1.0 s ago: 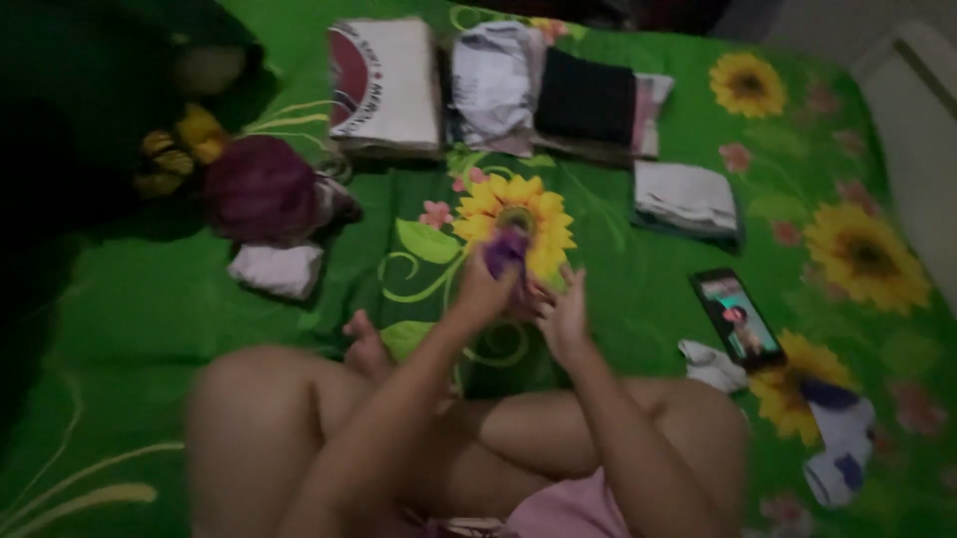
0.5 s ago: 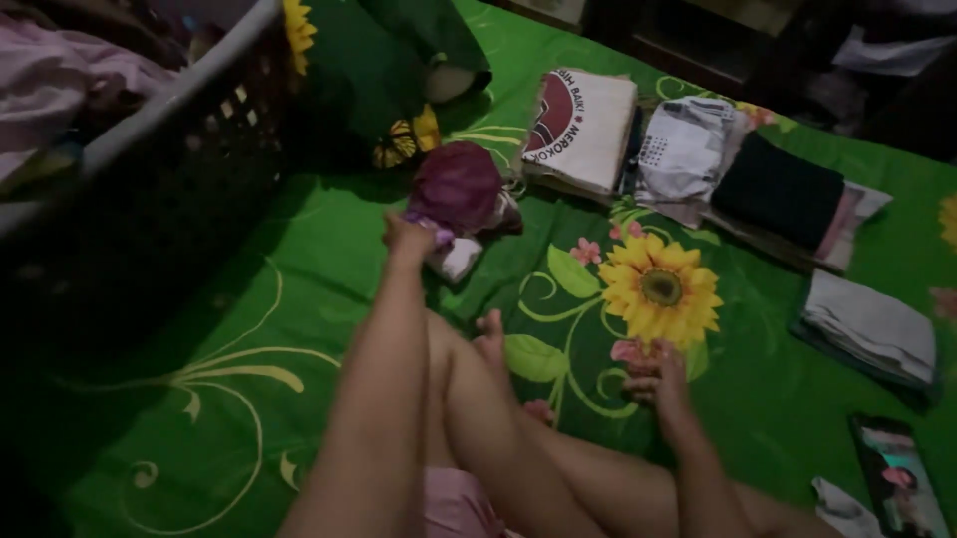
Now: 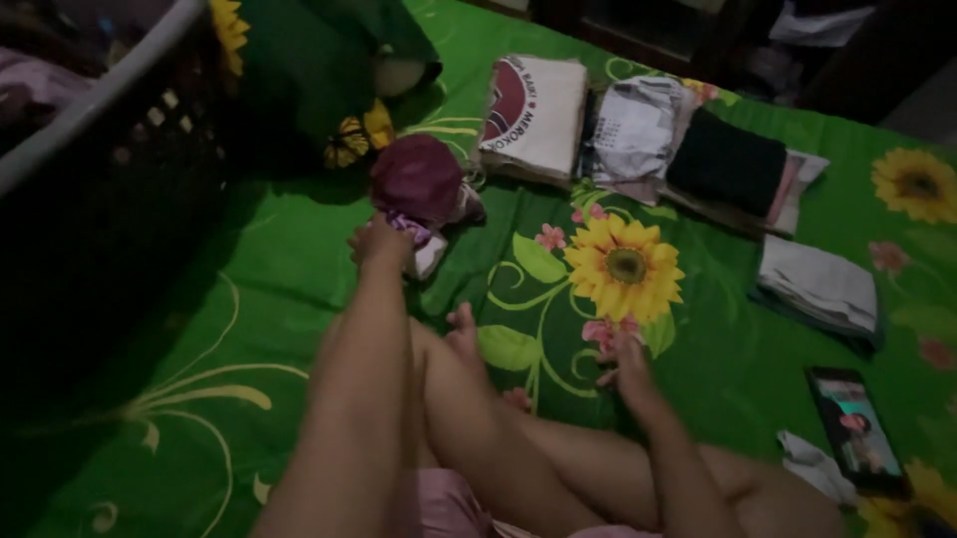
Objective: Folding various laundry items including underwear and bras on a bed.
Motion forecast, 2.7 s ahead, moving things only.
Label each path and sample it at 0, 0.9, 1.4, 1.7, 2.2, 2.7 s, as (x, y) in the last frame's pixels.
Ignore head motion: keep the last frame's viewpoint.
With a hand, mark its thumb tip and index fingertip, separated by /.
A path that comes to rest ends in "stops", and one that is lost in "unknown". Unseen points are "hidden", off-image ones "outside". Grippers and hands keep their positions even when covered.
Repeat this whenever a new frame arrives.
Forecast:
light gray underwear: hidden outside (867, 506) (630, 321) (583, 369) (604, 365)
left hand: (412, 230)/(380, 213) (623, 417)/(626, 412) (631, 388)/(641, 364) (604, 330)/(614, 288) (610, 344)/(586, 336) (600, 325)/(594, 327)
right hand: (623, 334)/(615, 332) outside outside (686, 340)/(673, 319) (615, 369)/(604, 357) (680, 359)/(660, 351)

